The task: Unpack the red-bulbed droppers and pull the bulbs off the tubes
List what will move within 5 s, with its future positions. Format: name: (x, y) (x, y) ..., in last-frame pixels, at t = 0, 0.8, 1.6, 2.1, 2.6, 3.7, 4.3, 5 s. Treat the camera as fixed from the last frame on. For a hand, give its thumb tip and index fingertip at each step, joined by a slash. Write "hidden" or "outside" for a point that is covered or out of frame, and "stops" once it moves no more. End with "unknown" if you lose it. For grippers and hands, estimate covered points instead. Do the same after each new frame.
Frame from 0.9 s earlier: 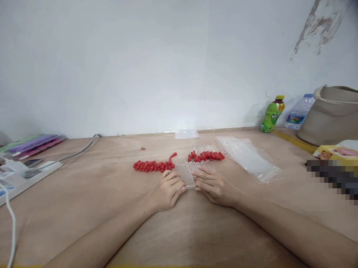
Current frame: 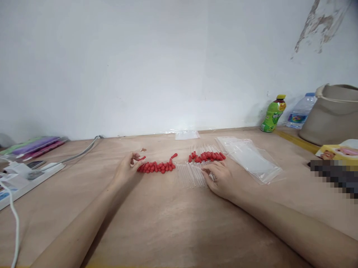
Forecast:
red rubber bulb: hidden (190, 157) (190, 158) (181, 149) (180, 181) (186, 184) (186, 188) (137, 153)
clear dropper tube: hidden hidden hidden (185, 144) (192, 181) (192, 184) (193, 187) (204, 172)
left hand: (143, 161)/(140, 157) (136, 158)/(140, 158) (189, 158)/(184, 159) (182, 153)/(178, 157) (176, 184)/(178, 184) (187, 185)/(191, 182) (186, 189)/(190, 187) (138, 154)/(137, 153)
right hand: (206, 171)/(203, 172) (188, 170)/(188, 171) (209, 168)/(210, 172) (211, 167)/(208, 165) (196, 185)/(190, 176) (196, 186)/(191, 185) (201, 189)/(194, 187) (207, 171)/(201, 168)

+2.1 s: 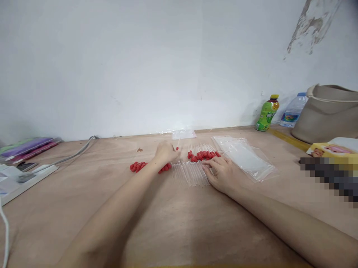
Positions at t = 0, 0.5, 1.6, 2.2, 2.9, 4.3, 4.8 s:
red rubber bulb: (177, 149) (175, 181) (181, 184) (181, 188) (132, 154) hidden hidden
clear dropper tube: (181, 144) (187, 181) (187, 183) (189, 187) (200, 172) hidden hidden
left hand: (178, 153)/(174, 157) (171, 184)/(173, 184) (182, 185)/(186, 182) (181, 189)/(185, 187) (134, 154)/(133, 153) (188, 186)/(187, 165) (187, 167)/(185, 160)
right hand: (206, 166)/(203, 164) (192, 185)/(185, 176) (191, 185)/(186, 185) (196, 188)/(189, 186) (202, 171)/(196, 167) (185, 174)/(187, 170) (204, 157)/(204, 163)

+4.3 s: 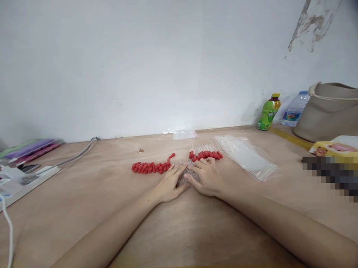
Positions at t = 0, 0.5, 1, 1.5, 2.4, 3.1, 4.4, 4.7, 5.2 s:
red rubber bulb: hidden hidden hidden (180, 174) (186, 181) (183, 186) (149, 160) hidden hidden
clear dropper tube: hidden hidden hidden (190, 172) (190, 181) (188, 186) (189, 170) (187, 170) hidden
left hand: (190, 186)/(189, 165) (189, 167)/(187, 160) (191, 150)/(188, 154) (176, 176)/(175, 175) (185, 183)/(189, 177) (183, 187)/(187, 184) (157, 161)/(153, 162) (155, 158)/(151, 168) (170, 171)/(171, 170)
right hand: (188, 174)/(189, 170) (207, 157)/(206, 163) (206, 157)/(207, 165) (193, 177)/(189, 165) (192, 180)/(188, 180) (193, 185)/(190, 185) (191, 169)/(189, 170) (189, 170)/(188, 171) (181, 174)/(183, 173)

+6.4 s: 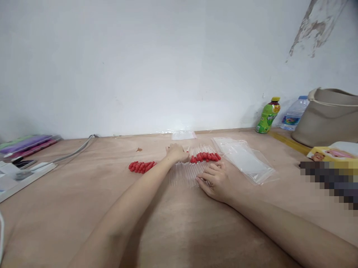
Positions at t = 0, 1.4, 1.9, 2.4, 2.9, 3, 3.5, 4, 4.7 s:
red rubber bulb: hidden hidden (182, 190) (182, 191) (181, 192) (181, 193) (156, 151) (158, 162) hidden
clear dropper tube: hidden (186, 185) (187, 190) (188, 191) (189, 192) (189, 192) (199, 168) (185, 171) hidden
left hand: (187, 155)/(184, 158) (184, 189)/(189, 183) (183, 192)/(188, 188) (182, 194)/(185, 191) (181, 194)/(185, 192) (178, 193)/(183, 192) (154, 154)/(158, 147) (168, 163)/(161, 164) (164, 166)/(167, 167)
right hand: (200, 178)/(201, 180) (189, 189)/(183, 185) (190, 191)/(187, 191) (193, 194)/(188, 192) (196, 194)/(192, 192) (198, 193)/(194, 191) (200, 168)/(196, 163) (187, 170)/(185, 170) (178, 176)/(185, 173)

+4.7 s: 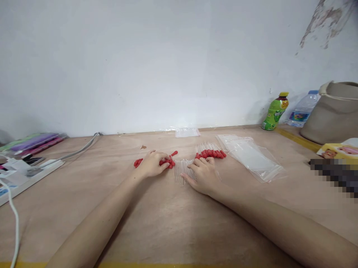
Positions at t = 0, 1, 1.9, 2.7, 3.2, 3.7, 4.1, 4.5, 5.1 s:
red rubber bulb: hidden hidden (206, 150) (196, 177) (197, 180) (197, 177) (196, 177) (197, 178) (198, 181)
left hand: (169, 163)/(172, 164) (168, 165)/(173, 164) (178, 169)/(183, 161) (185, 178)/(188, 177) (185, 181)/(186, 181) (187, 178)/(191, 175) (186, 178)/(189, 178) (186, 179)/(186, 181) (186, 179)/(191, 177)
right hand: (183, 173)/(190, 170) (205, 155)/(205, 155) (210, 152)/(207, 150) (195, 179)/(193, 176) (198, 181)/(194, 179) (195, 179)/(193, 177) (196, 178)/(194, 177) (200, 176)/(196, 177) (198, 181)/(194, 178)

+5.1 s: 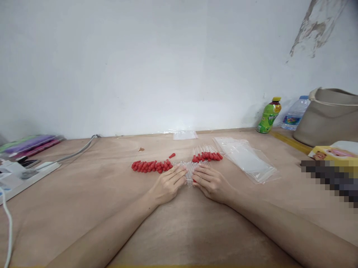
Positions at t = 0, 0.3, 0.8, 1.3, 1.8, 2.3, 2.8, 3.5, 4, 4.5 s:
red rubber bulb: (195, 183) (206, 171) (222, 153) (227, 153) (223, 157) hidden hidden hidden hidden hidden
clear dropper tube: (189, 182) (181, 175) (168, 163) (176, 173) (176, 176) hidden hidden hidden hidden hidden
red-bulbed dropper: hidden hidden hidden hidden hidden hidden (204, 147) (193, 178) (190, 180) (190, 182)
left hand: (183, 181)/(189, 179) (172, 178)/(178, 177) (164, 172)/(172, 163) (176, 178)/(178, 172) (177, 187)/(178, 173) (180, 186)/(181, 173) (175, 176)/(180, 166) (184, 177)/(190, 175) (184, 179)/(189, 180) (184, 182)/(189, 183)
right hand: (195, 183)/(191, 180) (207, 176)/(200, 175) (222, 156)/(222, 153) (230, 156)/(232, 155) (228, 158)/(229, 162) (211, 158)/(211, 157) (213, 153)/(209, 149) (195, 180)/(194, 177) (195, 180)/(192, 181) (197, 184)/(193, 182)

